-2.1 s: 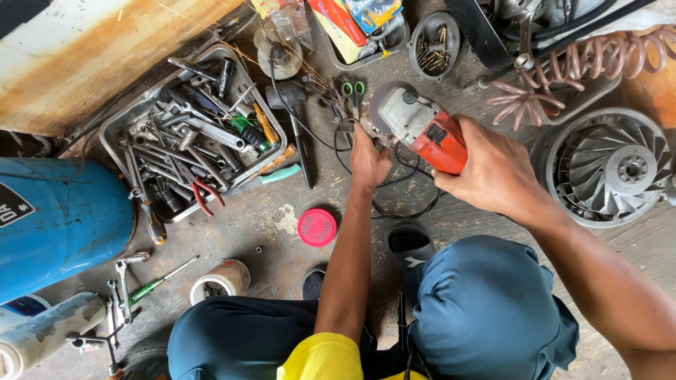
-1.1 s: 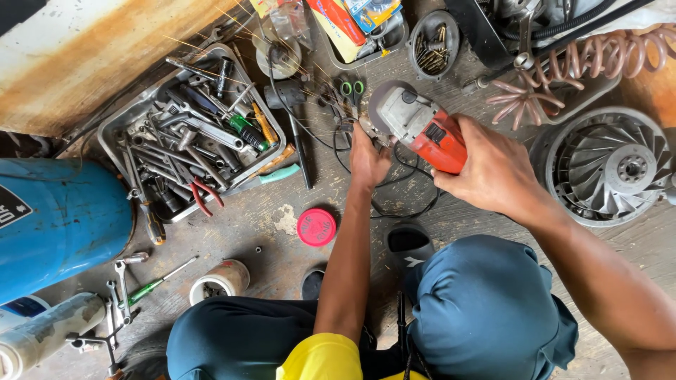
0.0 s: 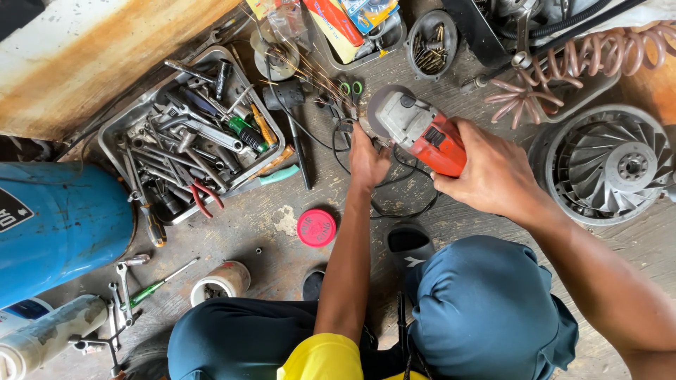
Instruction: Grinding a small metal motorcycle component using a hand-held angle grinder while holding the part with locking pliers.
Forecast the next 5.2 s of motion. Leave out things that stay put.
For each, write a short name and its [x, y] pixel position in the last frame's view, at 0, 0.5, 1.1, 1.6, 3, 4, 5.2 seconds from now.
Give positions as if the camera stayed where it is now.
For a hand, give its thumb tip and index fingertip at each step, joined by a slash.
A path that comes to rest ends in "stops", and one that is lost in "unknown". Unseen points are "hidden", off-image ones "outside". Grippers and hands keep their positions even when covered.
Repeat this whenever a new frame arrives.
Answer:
red and grey angle grinder: [429, 139] [431, 136] [428, 139] [433, 135] [447, 132] stops
silver locking pliers with small metal part: [370, 132] [373, 133] [370, 132] [372, 132] [384, 136] stops
left hand: [395, 138]/[371, 124] [397, 138]/[372, 124] [395, 139]/[370, 123] [396, 137]/[372, 125] [380, 153]/[378, 117] stops
right hand: [435, 175]/[455, 130] [436, 173]/[456, 126] [435, 176]/[454, 129] [436, 173]/[456, 126] [454, 171]/[473, 125] [456, 173]/[471, 126] [450, 171]/[471, 123]

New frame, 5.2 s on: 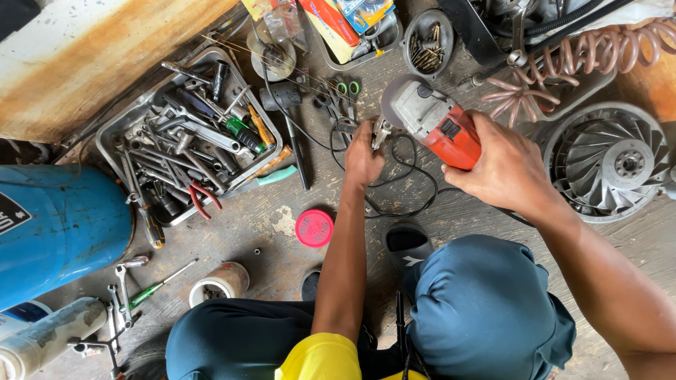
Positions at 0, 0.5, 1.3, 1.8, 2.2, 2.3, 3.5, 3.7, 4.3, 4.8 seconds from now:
red and grey angle grinder: [444, 131] [441, 133] [442, 133] [440, 133] [443, 131] [447, 128] [438, 140] stops

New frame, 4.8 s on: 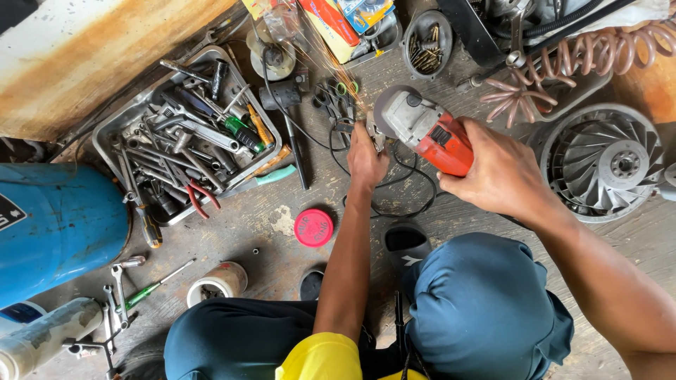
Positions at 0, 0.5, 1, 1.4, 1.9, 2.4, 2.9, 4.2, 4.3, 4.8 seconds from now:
silver locking pliers with small metal part: [375, 134] [375, 134] [370, 135] [372, 133] [366, 136] [364, 137] stops
left hand: [384, 146]/[369, 123] [384, 146]/[369, 125] [384, 141]/[362, 125] [389, 139]/[364, 123] [387, 140]/[356, 133] stops

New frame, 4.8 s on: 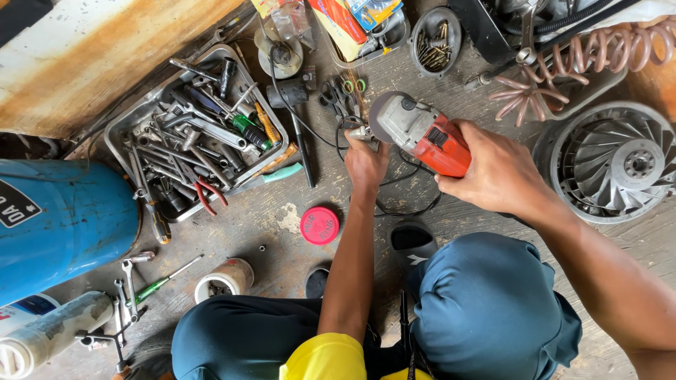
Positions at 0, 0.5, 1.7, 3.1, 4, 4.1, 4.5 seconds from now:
red and grey angle grinder: [431, 140] [428, 142] [427, 142] [424, 144] [478, 115] [481, 113] [477, 108]
silver locking pliers with small metal part: [364, 135] [364, 136] [364, 137] [362, 139] [365, 123] stops
right hand: [439, 182]/[456, 133] [438, 182]/[454, 132] [437, 181]/[453, 133] [433, 182]/[450, 134] [468, 159]/[493, 121] [471, 157]/[498, 120] [465, 154]/[493, 111]

